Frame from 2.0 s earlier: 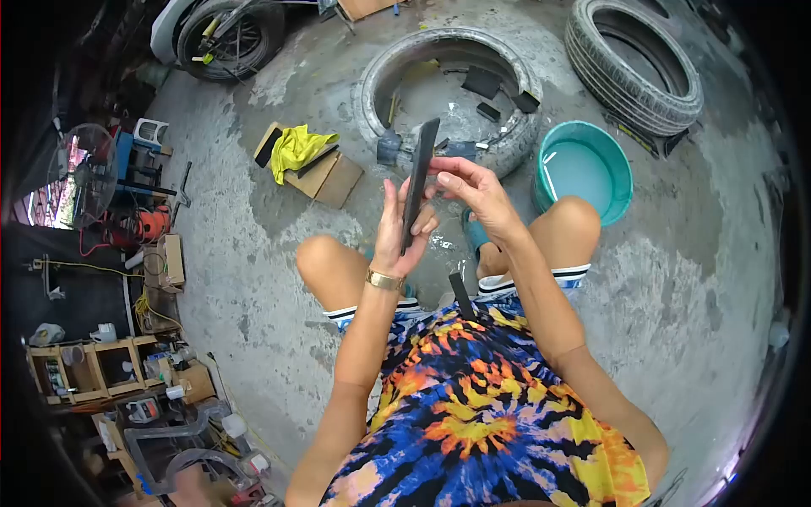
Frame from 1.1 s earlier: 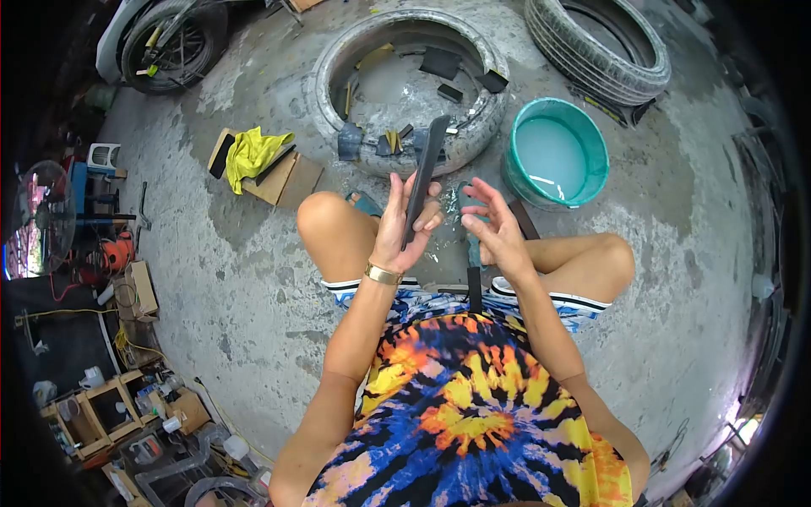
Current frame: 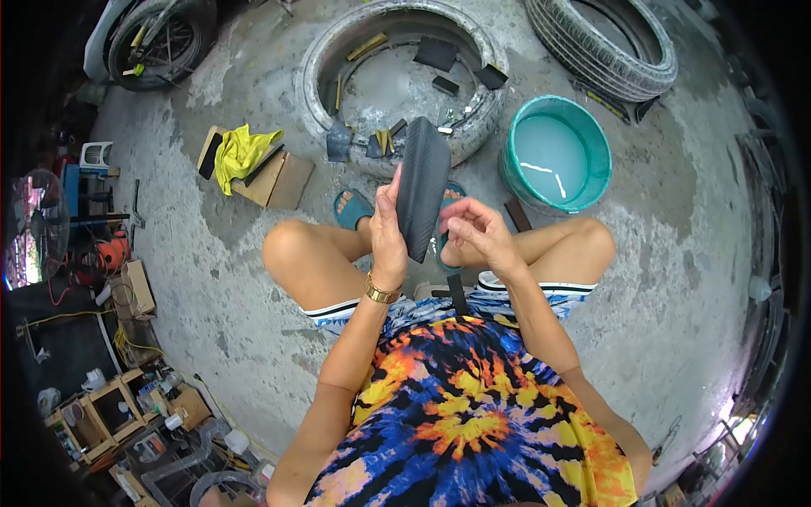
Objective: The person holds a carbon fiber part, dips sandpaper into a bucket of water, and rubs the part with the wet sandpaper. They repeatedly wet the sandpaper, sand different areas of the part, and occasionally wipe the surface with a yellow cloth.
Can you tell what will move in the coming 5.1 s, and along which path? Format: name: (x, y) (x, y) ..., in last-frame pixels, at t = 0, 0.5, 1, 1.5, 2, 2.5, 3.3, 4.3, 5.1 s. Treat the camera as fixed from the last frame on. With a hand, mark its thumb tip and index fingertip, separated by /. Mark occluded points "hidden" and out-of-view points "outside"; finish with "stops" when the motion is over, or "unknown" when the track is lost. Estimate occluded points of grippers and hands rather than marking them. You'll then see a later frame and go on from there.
carbon fiber part: (422, 188) (432, 201) (422, 216) (390, 233) (320, 231) (228, 158) (229, 162) (342, 143) (298, 118)
folded black sandpaper with yellow backing: (338, 141) (338, 141) (338, 141) (338, 141) (338, 141) (338, 141) (324, 132) (567, 113) (464, 119)
left hand: (377, 192)/(402, 167) (379, 197)/(407, 183) (408, 205)/(412, 199) (364, 221)/(374, 222) (287, 220)/(324, 221) (199, 156)/(217, 144) (203, 161)/(225, 147) (323, 125)/(341, 128) (268, 107)/(294, 100)
right hand: (446, 225)/(442, 220) (445, 212)/(440, 204) (500, 177)/(497, 151) unknown

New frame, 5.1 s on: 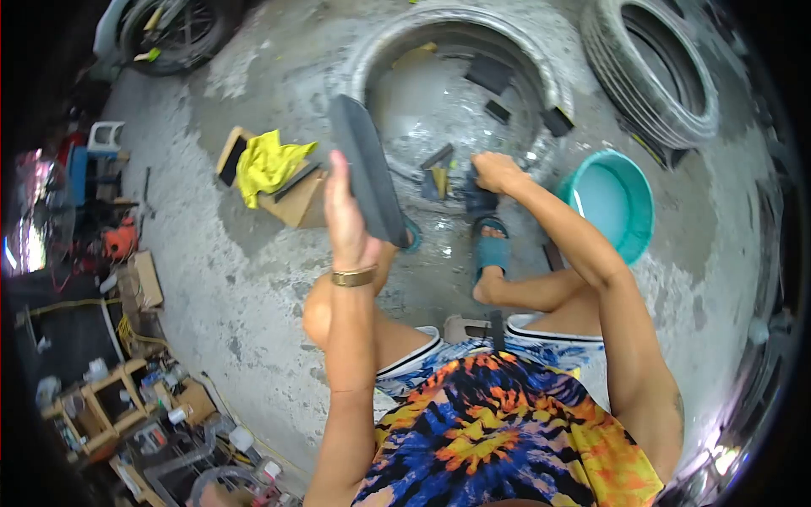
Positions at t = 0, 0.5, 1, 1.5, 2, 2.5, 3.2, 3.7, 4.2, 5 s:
carbon fiber part: (369, 171) (306, 212) (274, 223) (312, 204) (372, 201) (447, 184) (462, 225) (453, 223) (456, 237) (459, 244)
folded black sandpaper with yellow backing: (534, 175) (473, 171) (449, 156) (498, 139) (555, 122) (575, 230) (614, 189) (511, 243) (494, 257) (498, 221)
large creased gray sandpaper sheet with yellow backing: (479, 195) (435, 196) (413, 187) (373, 161) stops
left hand: (332, 153)/(362, 144) (304, 202)/(327, 184) (282, 214)/(299, 206) (292, 190)/(325, 186) (349, 189)/(370, 187) (430, 171)/(436, 180) (452, 198)/(466, 207) (441, 201)/(452, 202) (450, 214)/(449, 206) (452, 221)/(453, 215)
right hand: (483, 177)/(479, 165) (438, 180)/(431, 166) (417, 170)/(414, 161) (385, 143)/(392, 133) (559, 134)/(552, 124) (567, 218)/(566, 216) (614, 180)/(619, 165) (504, 236)/(505, 227) (511, 239)/(483, 241) (494, 227)/(497, 212)

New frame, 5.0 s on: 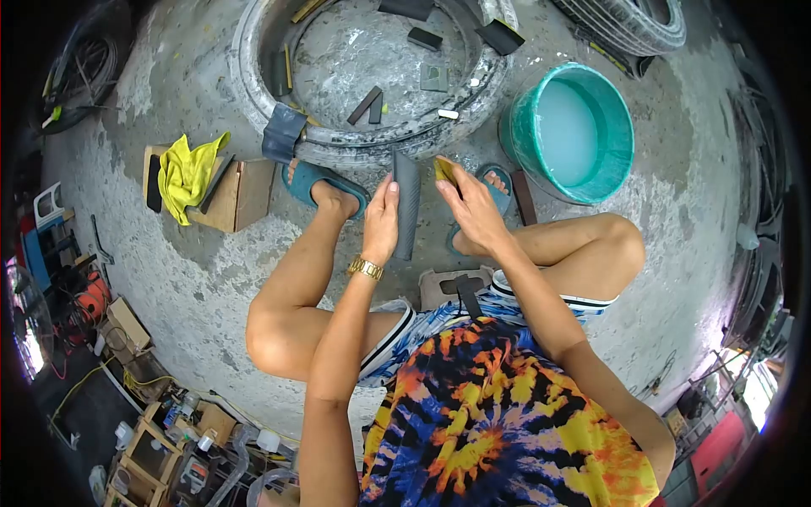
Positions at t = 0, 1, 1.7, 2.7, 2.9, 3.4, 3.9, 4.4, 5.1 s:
folded black sandpaper with yellow backing: (446, 171) (422, 192) (423, 183) (413, 197) (411, 184) (411, 172) (411, 166) (416, 173) (421, 213)
left hand: (391, 184)/(392, 174) (387, 181)/(400, 197) (388, 179)/(400, 198) (387, 185)/(393, 196) (387, 188)/(393, 201) (388, 187)/(396, 200) (393, 188)/(393, 183) (391, 190)/(398, 201) (388, 183)/(392, 202)
right hand: (442, 182)/(443, 161) (420, 204)/(412, 177) (422, 206)/(415, 176) (411, 208)/(404, 187) (408, 201)/(403, 177) (408, 190)/(401, 164) (411, 181)/(407, 157) (413, 191)/(407, 164) (421, 223)/(412, 197)

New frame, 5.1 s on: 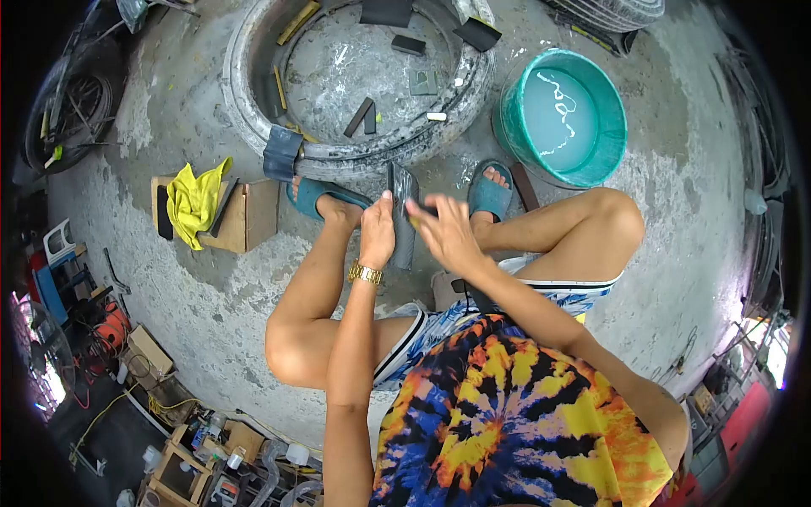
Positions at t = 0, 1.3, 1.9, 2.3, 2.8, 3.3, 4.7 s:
carbon fiber part: (402, 215) (398, 209) (382, 209) (382, 217) (380, 218) (383, 211) (394, 212)
folded black sandpaper with yellow backing: (421, 215) (415, 159) (399, 156) (395, 155) (388, 156) (390, 156) (400, 194)
left hand: (385, 190)/(393, 208) (380, 186)/(395, 200) (359, 198)/(371, 180) (360, 200)/(370, 180) (348, 200)/(367, 192) (357, 194)/(371, 187) (372, 189)/(383, 200)
right hand: (421, 225)/(409, 201) (413, 175)/(400, 153) (399, 177)/(377, 151) (397, 171)/(375, 150) (391, 172)/(372, 155) (391, 173)/(370, 152) (396, 207)/(389, 188)

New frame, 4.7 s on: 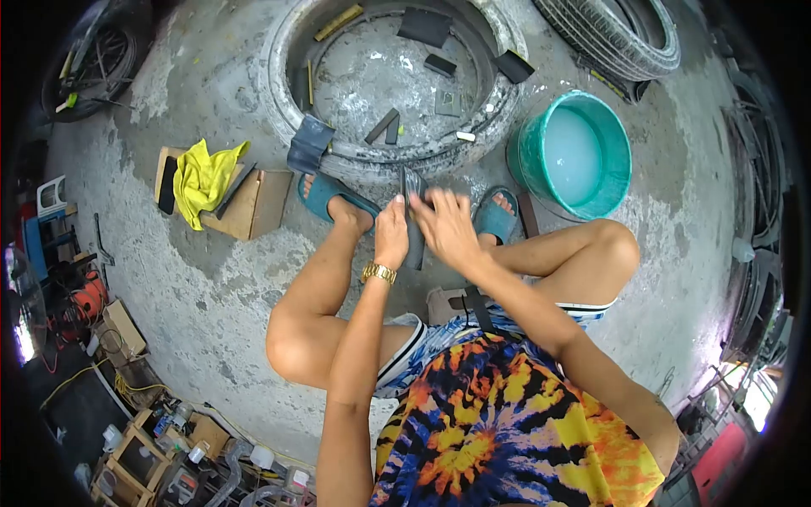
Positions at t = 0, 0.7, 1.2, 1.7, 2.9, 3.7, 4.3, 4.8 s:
carbon fiber part: (413, 221) (412, 220) (411, 218) (408, 219) (410, 219) (407, 215) (261, 227) (251, 235)
folded black sandpaper with yellow backing: (424, 203) (426, 188) (429, 217) (430, 226) (426, 196) (439, 131) (355, 159) (370, 164)
left hand: (396, 194)/(403, 208) (398, 195)/(408, 211) (394, 191)/(400, 211) (393, 192)/(402, 210) (396, 192)/(403, 211) (382, 195)/(393, 205) (224, 238)/(244, 210) (213, 250)/(231, 222)
right hand: (418, 215)/(415, 195) (422, 202)/(419, 182) (425, 222)/(423, 202) (425, 233)/(422, 212) (420, 207)/(418, 187) (422, 137)/(429, 126) (346, 180)/(349, 150) (308, 173)/(299, 157)

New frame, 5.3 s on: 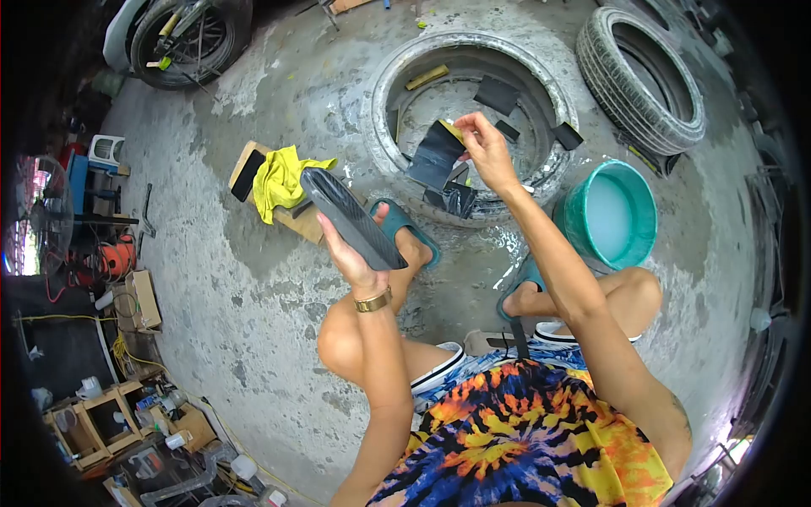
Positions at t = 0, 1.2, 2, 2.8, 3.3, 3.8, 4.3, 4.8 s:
carbon fiber part: (354, 218) (440, 218) (453, 221) (370, 219) (377, 218) (445, 212) (497, 236) (497, 237)
large creased gray sandpaper sheet with yellow backing: (436, 155) (488, 203) (499, 230) (387, 157) stops
small dark sandpaper scrap: hidden (432, 161) (432, 161) (432, 161) (432, 161) (482, 134) (596, 223) (617, 217)
left hand: (315, 219)/(338, 192) (416, 194)/(442, 181) (434, 196)/(462, 197) (339, 208)/(359, 187) (345, 214)/(366, 199) (421, 196)/(443, 204) (486, 210)/(496, 222) (488, 212)/(494, 221)
right hand: (462, 132)/(456, 122) (489, 203)/(518, 209) (513, 214)/(516, 208) (387, 157)/(386, 134) (439, 152)/(443, 147) (488, 126)/(485, 121) (595, 218)/(596, 216) (616, 218)/(621, 214)

